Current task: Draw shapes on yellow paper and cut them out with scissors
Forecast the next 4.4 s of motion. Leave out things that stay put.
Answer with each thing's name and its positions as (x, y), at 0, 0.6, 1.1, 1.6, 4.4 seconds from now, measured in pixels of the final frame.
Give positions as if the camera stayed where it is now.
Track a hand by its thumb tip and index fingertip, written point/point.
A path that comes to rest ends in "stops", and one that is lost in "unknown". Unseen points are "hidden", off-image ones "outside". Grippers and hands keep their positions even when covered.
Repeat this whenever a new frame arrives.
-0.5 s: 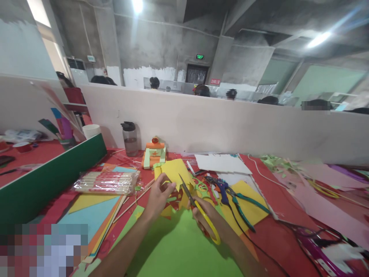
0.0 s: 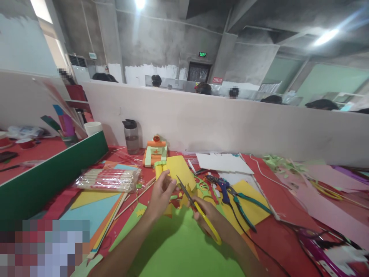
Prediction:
scissors with yellow and red handles: (193, 204) (194, 206) (211, 221) (205, 213) (191, 206)
yellow paper sheet with cut edge: (180, 174) (178, 171) (177, 176) (183, 180) (187, 181)
right hand: (189, 213)/(189, 209) (200, 214)/(188, 212) (235, 224)/(204, 233) (211, 214)/(199, 222) (185, 213)/(188, 213)

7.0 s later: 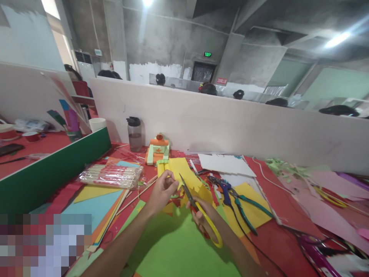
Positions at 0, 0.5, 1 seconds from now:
yellow paper sheet with cut edge: (188, 180) (186, 176) (178, 171)
left hand: (181, 180)/(174, 181) (182, 180)/(175, 186) (183, 183)/(176, 189)

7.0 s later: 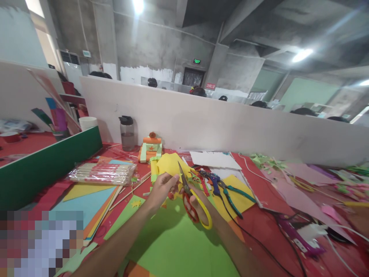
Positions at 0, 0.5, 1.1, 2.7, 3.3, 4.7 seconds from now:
scissors with yellow and red handles: hidden (188, 189) (188, 190) (213, 179) (206, 183) (214, 181)
yellow paper sheet with cut edge: (172, 166) (173, 165) (173, 167) (187, 209) (183, 205) (181, 213)
left hand: (178, 175)/(176, 185) (176, 172)/(173, 182) (176, 173)/(173, 183) (180, 178)/(178, 184) (173, 171)/(172, 175) (174, 176)/(173, 179)

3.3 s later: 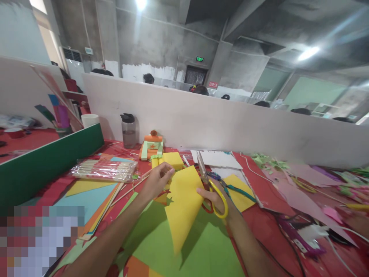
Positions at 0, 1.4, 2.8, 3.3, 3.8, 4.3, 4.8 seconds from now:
scissors with yellow and red handles: (207, 182) (215, 179) (187, 195) stops
yellow paper sheet with cut edge: (184, 203) (181, 210) (181, 197) (182, 196) stops
right hand: (195, 187)/(195, 184) (218, 186)/(205, 178) (187, 197)/(182, 200) (186, 198)/(181, 201) (189, 195)/(180, 200) (186, 195)/(180, 197) (184, 194)/(179, 197)

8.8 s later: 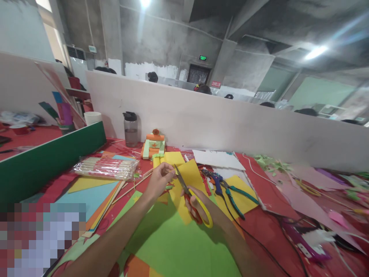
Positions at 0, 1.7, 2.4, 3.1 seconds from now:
yellow paper sheet with cut edge: (186, 192) (185, 173) stops

